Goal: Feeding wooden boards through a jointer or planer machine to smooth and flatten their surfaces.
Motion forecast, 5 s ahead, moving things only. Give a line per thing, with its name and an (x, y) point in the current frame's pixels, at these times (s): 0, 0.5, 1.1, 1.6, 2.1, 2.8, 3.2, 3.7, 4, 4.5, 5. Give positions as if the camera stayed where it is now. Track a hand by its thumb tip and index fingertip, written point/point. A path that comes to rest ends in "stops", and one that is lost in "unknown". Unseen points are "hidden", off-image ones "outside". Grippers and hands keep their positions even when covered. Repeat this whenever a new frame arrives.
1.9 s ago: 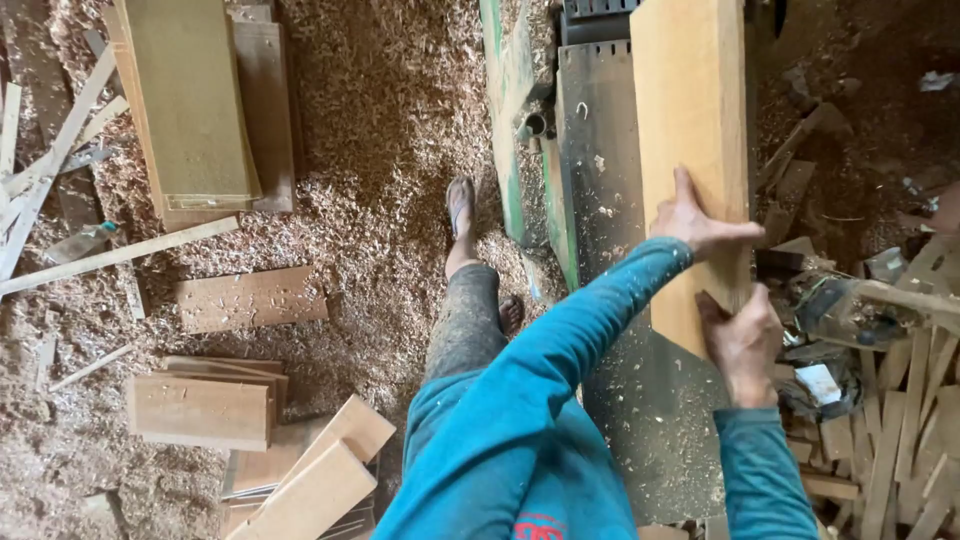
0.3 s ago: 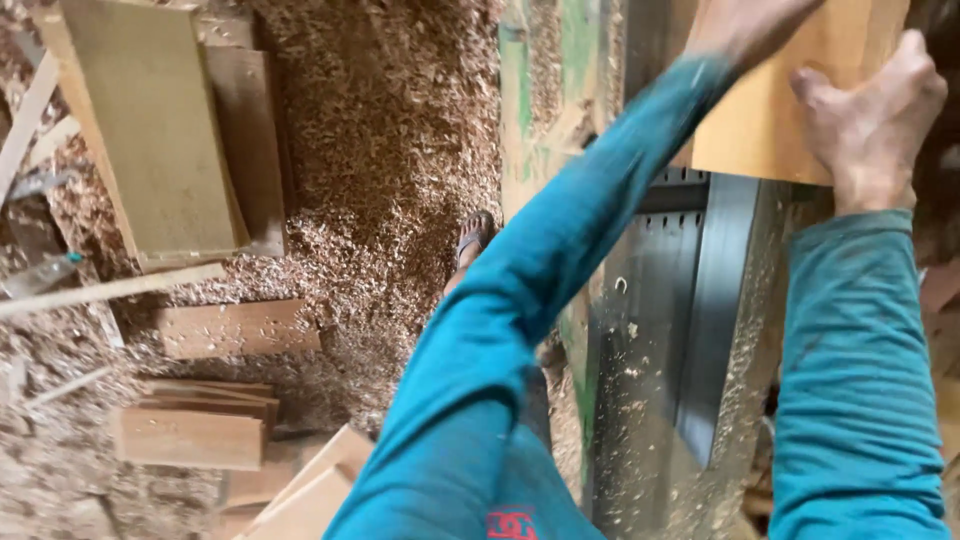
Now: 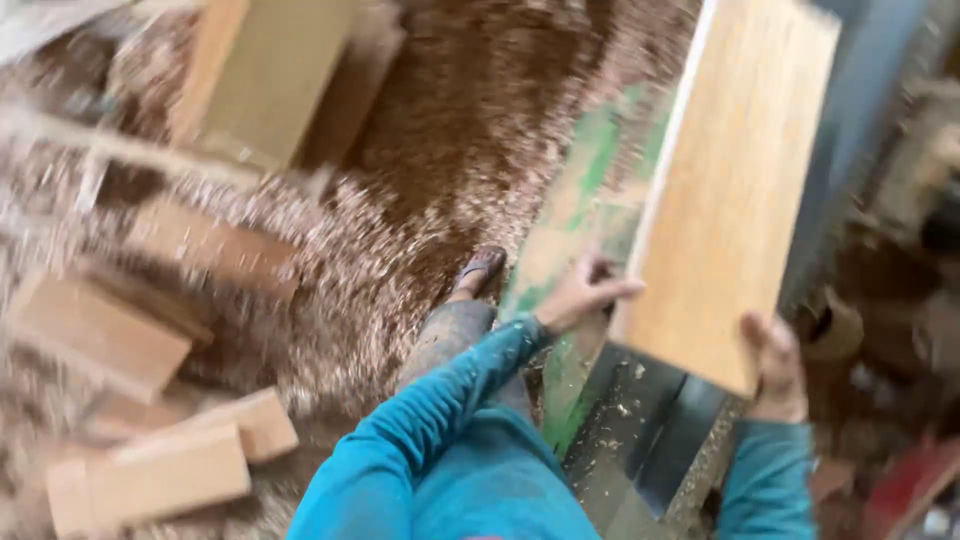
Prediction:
light orange wooden board: (727, 187) (412, 282) (163, 460) stops
orange-brown wooden board: (214, 247) (214, 247) (214, 247) (214, 247) (210, 253) (260, 345) (401, 400) outside (658, 507) (717, 449) (758, 367)
left hand: (637, 286)/(621, 265) (359, 413)/(330, 384) (303, 469)/(298, 467) (262, 418)/(257, 410) (235, 425)/(235, 419) (304, 357)/(308, 354) (389, 385)/(411, 376) outside/(613, 501) outside/(642, 479) (723, 513)/(686, 405) (780, 405)/(730, 305)
right hand: (747, 314)/(728, 296) (535, 360)/(514, 339) (479, 372)/(482, 361) (330, 304)/(341, 307) (280, 271)/(303, 250) (312, 396)/(322, 377) (442, 497)/(458, 462) outside outside (645, 528)/(661, 534) (682, 435)/(711, 446)

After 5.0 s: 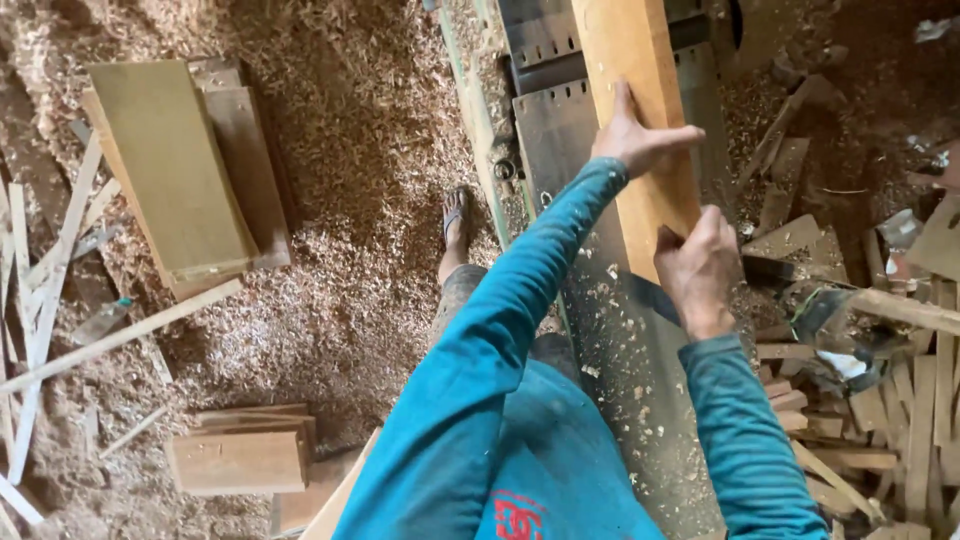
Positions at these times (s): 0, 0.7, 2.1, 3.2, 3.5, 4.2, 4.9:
orange-brown wooden board: (638, 112) outside (635, 103) outside (352, 213) (327, 349) outside
left hand: (701, 132)/(613, 77) outside (539, 141)/(503, 117) (403, 247)/(410, 233) (404, 310)/(368, 266) (323, 394)/(340, 384) outside
right hand: (663, 233)/(698, 223) outside (665, 222)/(693, 209) (598, 32)/(596, 34) (470, 254)/(460, 258) (363, 403)/(360, 421) (372, 350)/(388, 317)

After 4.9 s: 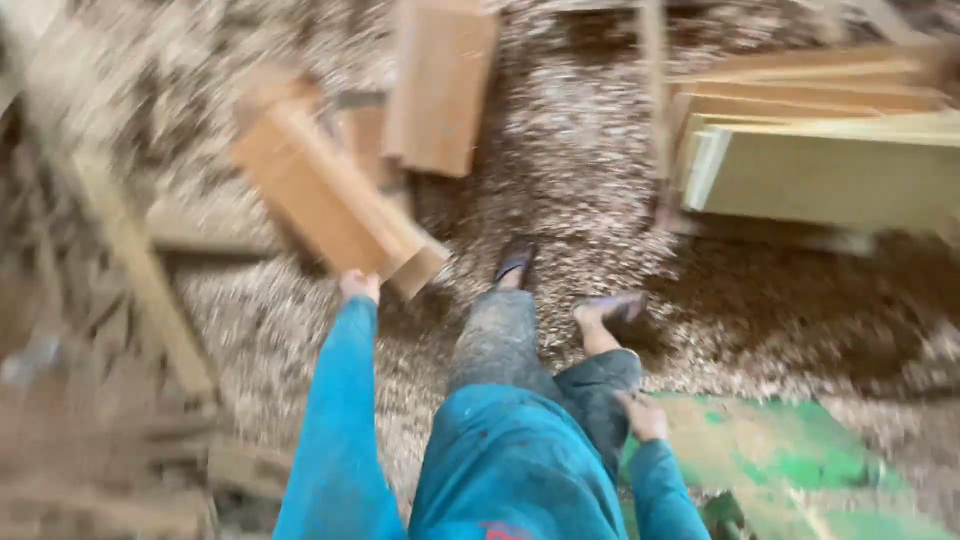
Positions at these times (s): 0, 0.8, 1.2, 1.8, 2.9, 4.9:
pale yellow wooden board: (833, 180) (833, 180) (852, 176) (880, 226) outside outside
left hand: (375, 269)/(367, 271) (715, 153)/(721, 117) (708, 184)/(721, 140) (745, 245)/(735, 219) outside unknown
right hand: (611, 391)/(627, 392) (660, 388)/(684, 393) (695, 351)/(696, 348) (798, 259)/(802, 274) outside outside

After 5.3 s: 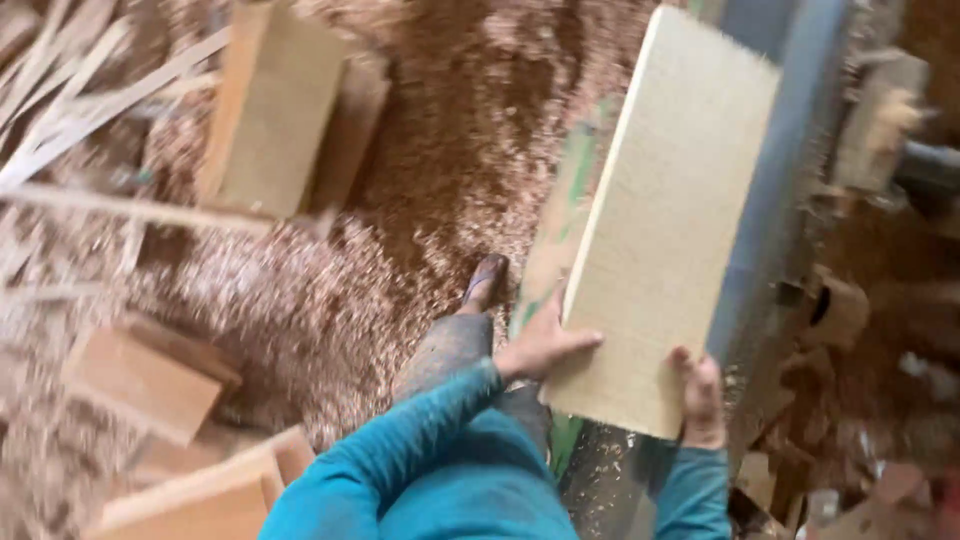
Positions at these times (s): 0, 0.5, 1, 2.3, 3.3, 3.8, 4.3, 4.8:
pale yellow wooden board: (667, 222) (464, 338) (285, 339) (209, 317) stops
pale yellow wooden board: (285, 112) (285, 112) (285, 112) (322, 213) (677, 514) (688, 461) (699, 382) (734, 304)
left hand: (603, 345)/(576, 263) (432, 437)/(410, 398) (248, 423)/(241, 413) (250, 266)/(256, 266) outside/(662, 514) outside/(672, 480) (767, 508)/(710, 394) (812, 334)/(749, 262)
right hand: (674, 331)/(669, 343) (503, 389)/(494, 395) (411, 348)/(420, 356) (356, 270)/(348, 279) outside outside (682, 504)/(711, 512) (728, 374)/(767, 387)

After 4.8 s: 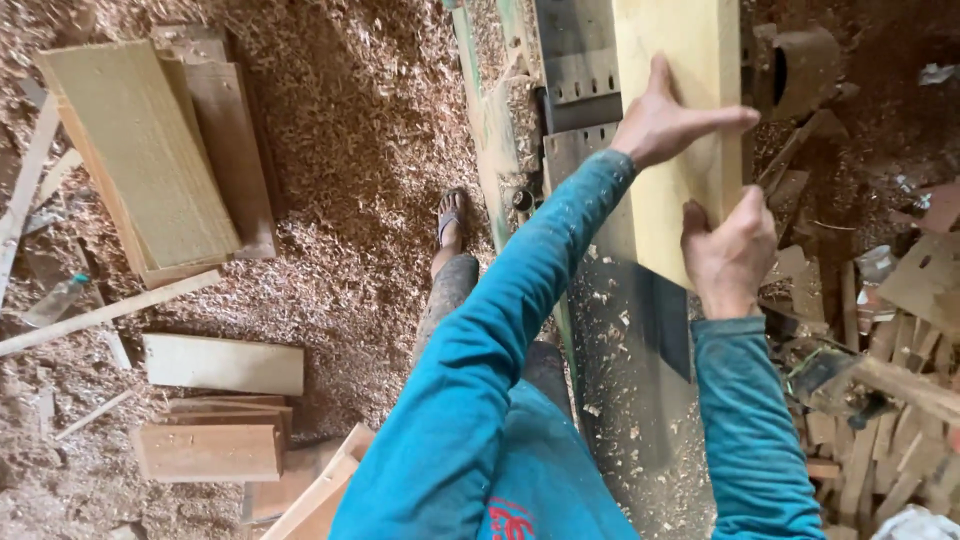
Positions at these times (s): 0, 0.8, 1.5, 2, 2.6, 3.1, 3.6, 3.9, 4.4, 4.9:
pale yellow wooden board: (682, 120) outside (395, 225) (362, 341) (295, 378) (215, 376) (225, 371) stops
pale yellow wooden board: (139, 153) (139, 153) (139, 153) (139, 153) (139, 153) (139, 153) (139, 153) (139, 153) (136, 172) (135, 274)
left hand: (750, 122)/(666, 63) outside (334, 348)/(353, 321) (256, 471)/(291, 436) (230, 519)/(234, 492) (255, 415)/(238, 404) (314, 377)/(327, 377) (267, 288)/(270, 296) (228, 246)/(257, 262) (247, 336)/(267, 337)
right hand: (692, 207)/(741, 201) outside (426, 309)/(430, 304) (340, 416)/(336, 380) (290, 418)/(304, 409) (401, 334)/(409, 327) (355, 355)/(371, 297) (344, 337)/(368, 282) (358, 314)/(385, 269) (225, 275)/(242, 259)

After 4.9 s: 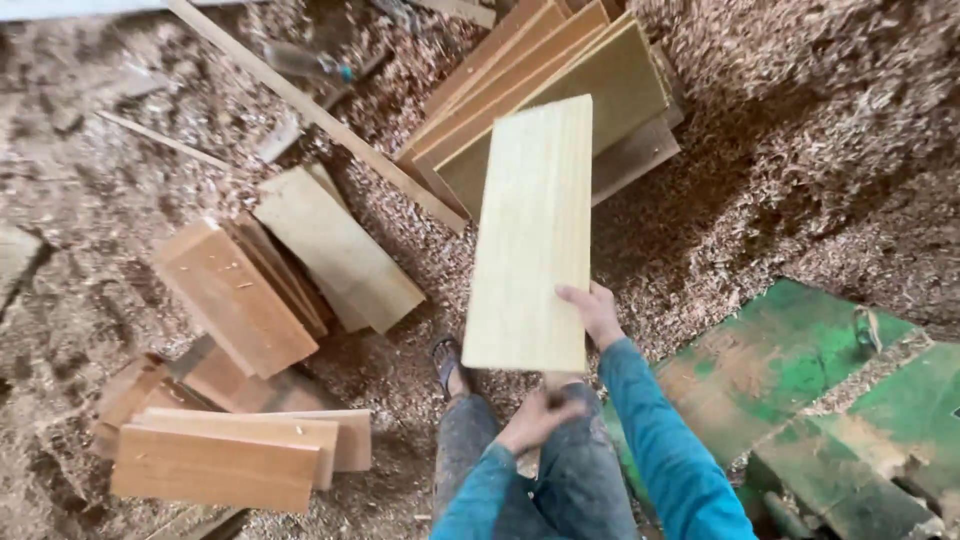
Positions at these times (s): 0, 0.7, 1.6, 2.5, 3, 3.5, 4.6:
pale yellow wooden board: (533, 235) outside outside outside outside outside outside
left hand: (575, 401)/(571, 406) (558, 537)/(569, 514) outside outside outside unknown
right hand: (553, 290)/(564, 283) outside outside outside outside outside (641, 487)/(644, 480)

